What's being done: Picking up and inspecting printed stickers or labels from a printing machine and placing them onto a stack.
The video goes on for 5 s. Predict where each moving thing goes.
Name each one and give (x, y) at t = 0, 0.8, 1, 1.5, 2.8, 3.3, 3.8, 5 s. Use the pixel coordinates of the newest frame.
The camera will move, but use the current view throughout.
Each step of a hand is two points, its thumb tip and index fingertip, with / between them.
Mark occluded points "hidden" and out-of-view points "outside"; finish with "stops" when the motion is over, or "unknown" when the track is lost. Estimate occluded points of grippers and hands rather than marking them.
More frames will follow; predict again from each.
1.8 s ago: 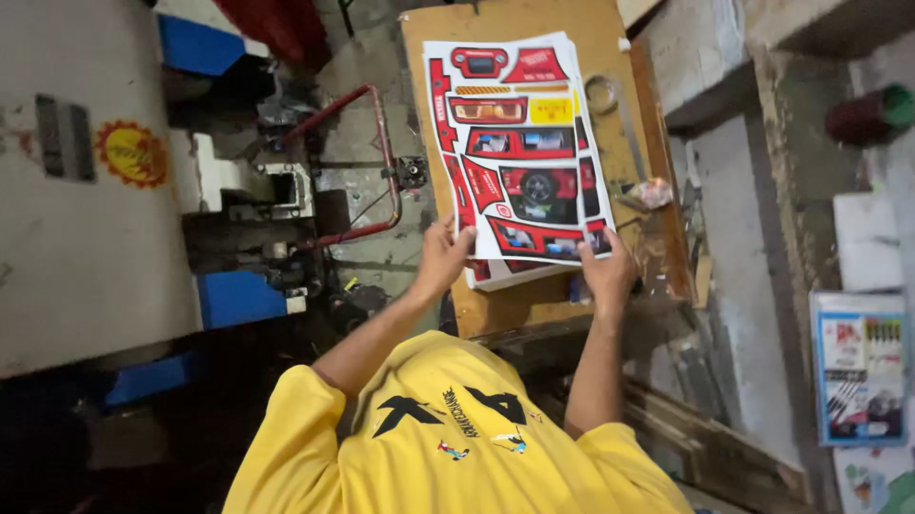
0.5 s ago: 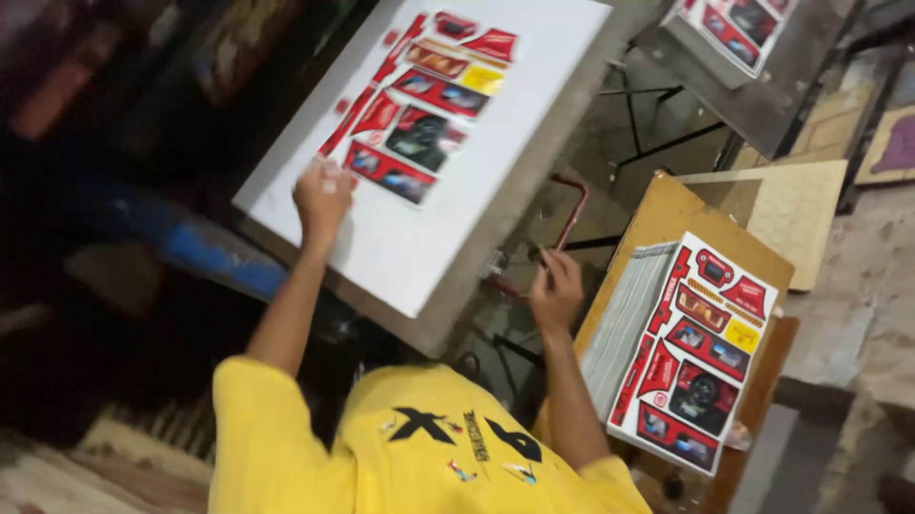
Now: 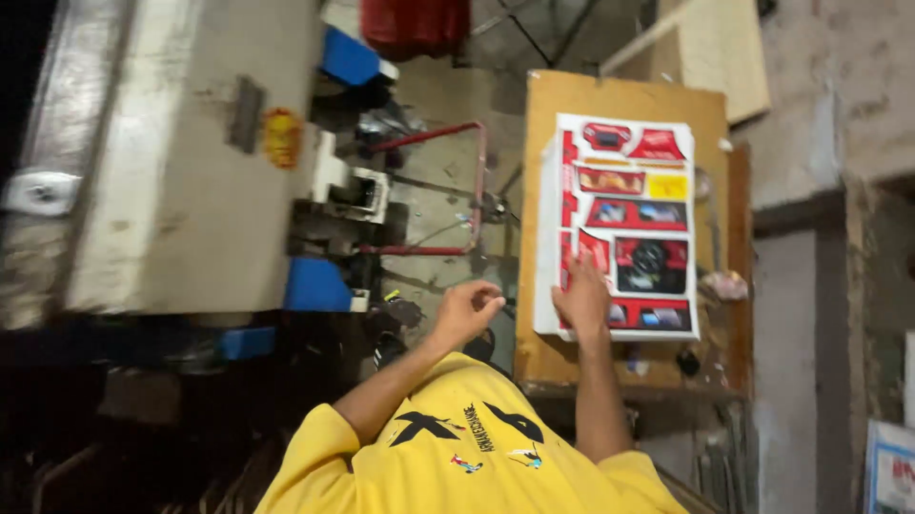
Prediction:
red car sticker sheet: (626, 226) (605, 213) (531, 193) (300, 130) hidden hidden (263, 46) hidden
red car sticker sheet: hidden (648, 223) (648, 223) (648, 223) (630, 226) (597, 210) (385, 99) hidden
left hand: (499, 298)/(498, 290) (550, 272)/(558, 268) (474, 254)/(489, 251) (224, 198)/(227, 203) (587, 329)/(590, 321) (557, 268)/(565, 259) (295, 168)/(306, 181) (521, 294)/(524, 296)
right hand: (555, 289)/(572, 256) (636, 312)/(649, 303) (582, 270)/(563, 268) (344, 182)/(347, 165) (598, 285)/(616, 258) (641, 308)/(648, 293) (421, 174)/(425, 149) (583, 285)/(604, 252)

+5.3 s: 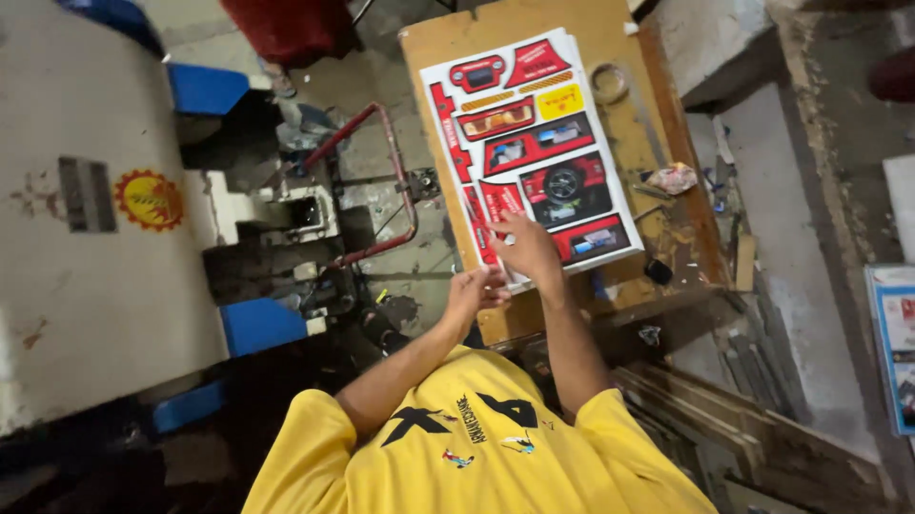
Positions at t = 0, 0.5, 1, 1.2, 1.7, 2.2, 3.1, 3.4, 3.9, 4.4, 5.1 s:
red car sticker sheet: (529, 160) (469, 161) (171, 161) (137, 201) (4, 253) (4, 253) (4, 253) (4, 253) (4, 253) hidden hidden
red car sticker sheet: hidden (550, 152) (550, 152) (550, 152) (550, 152) (550, 152) (453, 133) (278, 144) (197, 194) hidden hidden
red car sticker sheet: hidden hidden hidden hidden hidden hidden (556, 146) (556, 146) (556, 146) (556, 146) (514, 157)
left hand: (489, 268)/(502, 270) (401, 242)/(409, 228) (140, 281)/(161, 291) (92, 280)/(102, 287) (36, 336)/(49, 328) (435, 311)/(435, 296) (380, 240)/(383, 218) (187, 279)/(211, 286) (129, 292)/(127, 298) (203, 320)/(215, 316) (495, 247)/(499, 250)
right hand: (492, 241)/(490, 221) (528, 247)/(532, 230) (253, 221)/(243, 195) (213, 244)/(210, 212) (294, 229)/(272, 205) (465, 253)/(468, 216) (507, 226)/(500, 210) (318, 226)/(314, 201) (213, 266)/(198, 250) (456, 244)/(468, 209) (497, 239)/(500, 204)

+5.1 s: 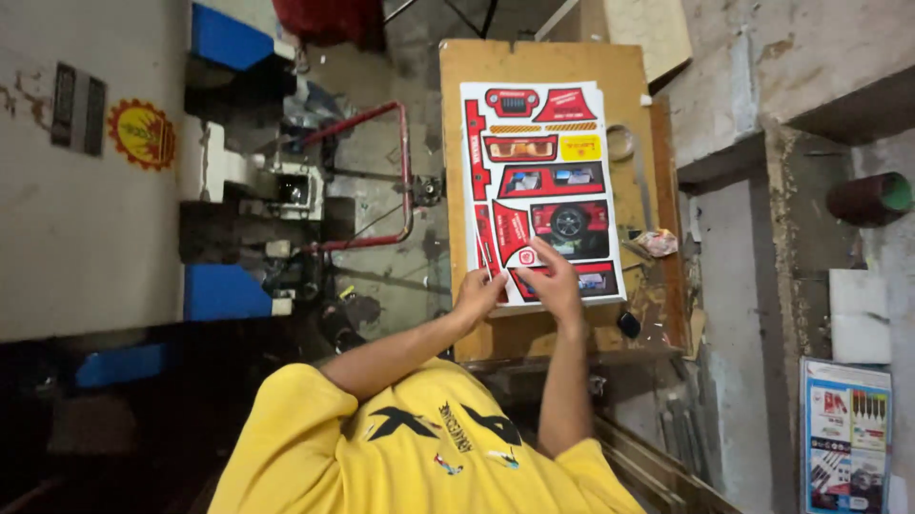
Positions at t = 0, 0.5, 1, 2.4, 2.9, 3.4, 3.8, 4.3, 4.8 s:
red car sticker sheet: (542, 193) (483, 175) (254, 105) hidden hidden outside outside hidden hidden
red car sticker sheet: hidden (591, 184) (591, 184) (567, 194) (537, 186) (320, 85) (237, 137) hidden hidden
left hand: (508, 274)/(510, 278) (384, 225)/(389, 196) (161, 182)/(167, 197) (515, 292)/(519, 288) (502, 253)/(510, 259) (207, 184)/(212, 204) (124, 214)/(114, 228) (311, 274)/(320, 271) (533, 297)/(535, 281)
right hand: (517, 268)/(528, 235) (515, 244)/(512, 244) (276, 148)/(270, 126) (518, 261)/(527, 226) (591, 265)/(610, 250) (307, 174)/(320, 137) (232, 196)/(225, 149) (487, 268)/(510, 229) (545, 269)/(552, 240)

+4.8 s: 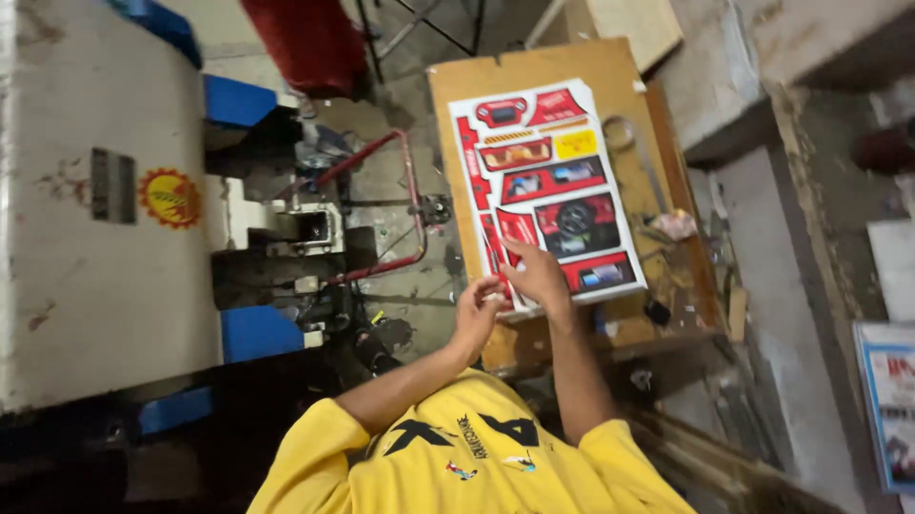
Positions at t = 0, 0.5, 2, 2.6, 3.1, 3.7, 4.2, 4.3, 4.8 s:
red car sticker sheet: (543, 197) (510, 179) hidden hidden hidden outside hidden hidden hidden
red car sticker sheet: hidden (588, 178) (588, 178) (543, 186) (458, 186) (155, 196) (1, 220) stops
left hand: (500, 298)/(499, 281) (441, 253)/(448, 239) (355, 304)/(354, 292) (475, 268)/(490, 294) (354, 259)/(356, 237) (125, 273)/(133, 280) (103, 317)/(116, 313) (184, 309)/(196, 304) (484, 285)/(492, 282)
right hand: (505, 267)/(507, 237) (561, 264)/(570, 248) (488, 269)/(504, 234) (484, 261)/(493, 230) (491, 251)/(479, 248) (235, 238)/(231, 210) (390, 239)/(390, 210) (449, 247)/(462, 215) (497, 250)/(499, 219)

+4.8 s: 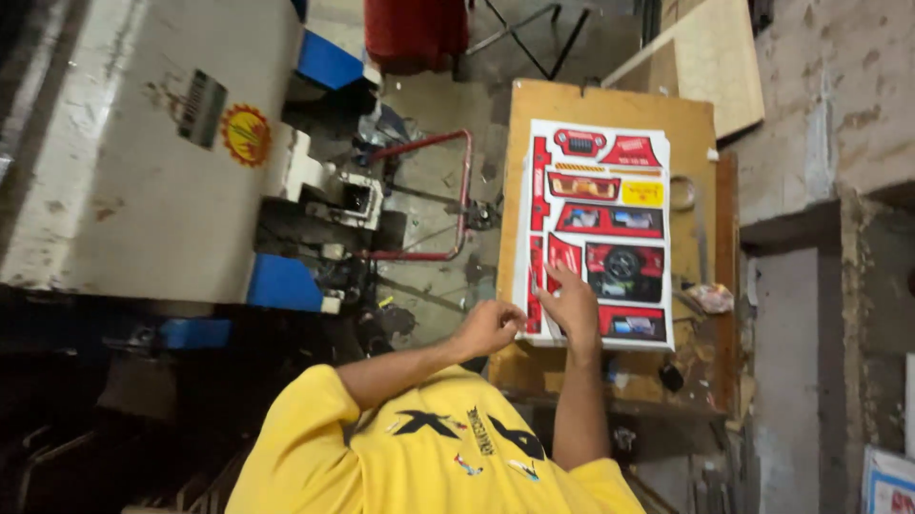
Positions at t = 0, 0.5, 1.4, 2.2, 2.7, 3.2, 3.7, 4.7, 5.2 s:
red car sticker sheet: (599, 233) (578, 211) (273, 121) hidden hidden hidden outside hidden hidden
red car sticker sheet: hidden hidden (604, 226) (604, 226) (582, 224) (524, 187) (306, 109) hidden hidden
red car sticker sheet: hidden hidden hidden hidden hidden (613, 232) (613, 232) (613, 232) (580, 219)
left hand: (516, 323)/(523, 322) (523, 277)/(529, 275) (183, 187)/(187, 196) (454, 292)/(457, 287) (532, 296)/(540, 308) (454, 252)/(465, 241) (205, 180)/(207, 190) (455, 307)/(457, 304) (537, 288)/(541, 299)
right hand: (537, 292)/(548, 262) (615, 306)/(639, 294) (291, 196)/(288, 174) (516, 296)/(540, 263) (537, 283)/(554, 255) (553, 286)/(550, 276) (305, 184)/(317, 161) (523, 296)/(541, 260) (543, 274)/(561, 245)

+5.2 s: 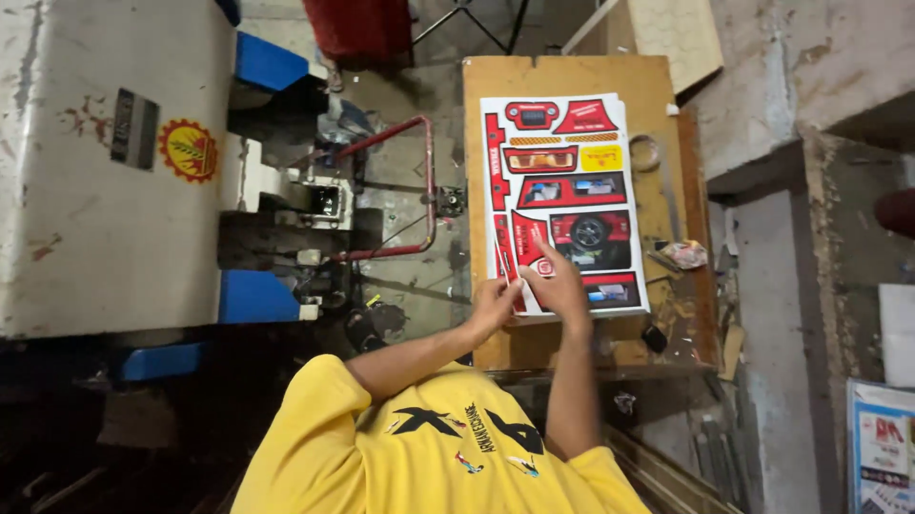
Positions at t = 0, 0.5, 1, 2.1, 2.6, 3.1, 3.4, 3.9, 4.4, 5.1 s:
red car sticker sheet: (562, 204) (496, 185) (261, 125) hidden hidden outside outside outside hidden hidden
red car sticker sheet: hidden (582, 201) (582, 201) (582, 201) (558, 194) (498, 179) (288, 107) (228, 155) hidden hidden
red car sticker sheet: hidden hidden hidden hidden hidden (601, 203) (601, 203) (601, 203) (601, 203) (592, 186)
left hand: (517, 284)/(523, 295) (415, 249)/(420, 229) (187, 206)/(194, 210) (459, 285)/(466, 283) (508, 274)/(515, 291) (376, 238)/(380, 227) (214, 211)/(219, 222) (137, 232)/(126, 238) (360, 293)/(358, 280) (544, 271)/(547, 279)
right hand: (522, 269)/(538, 238) (528, 251)/(522, 235) (283, 180)/(288, 156) (508, 274)/(512, 240) (511, 256)/(521, 222) (507, 241)/(496, 241) (317, 183)/(311, 160) (260, 209)/(244, 175) (508, 293)/(536, 255) (565, 258)/(578, 234)

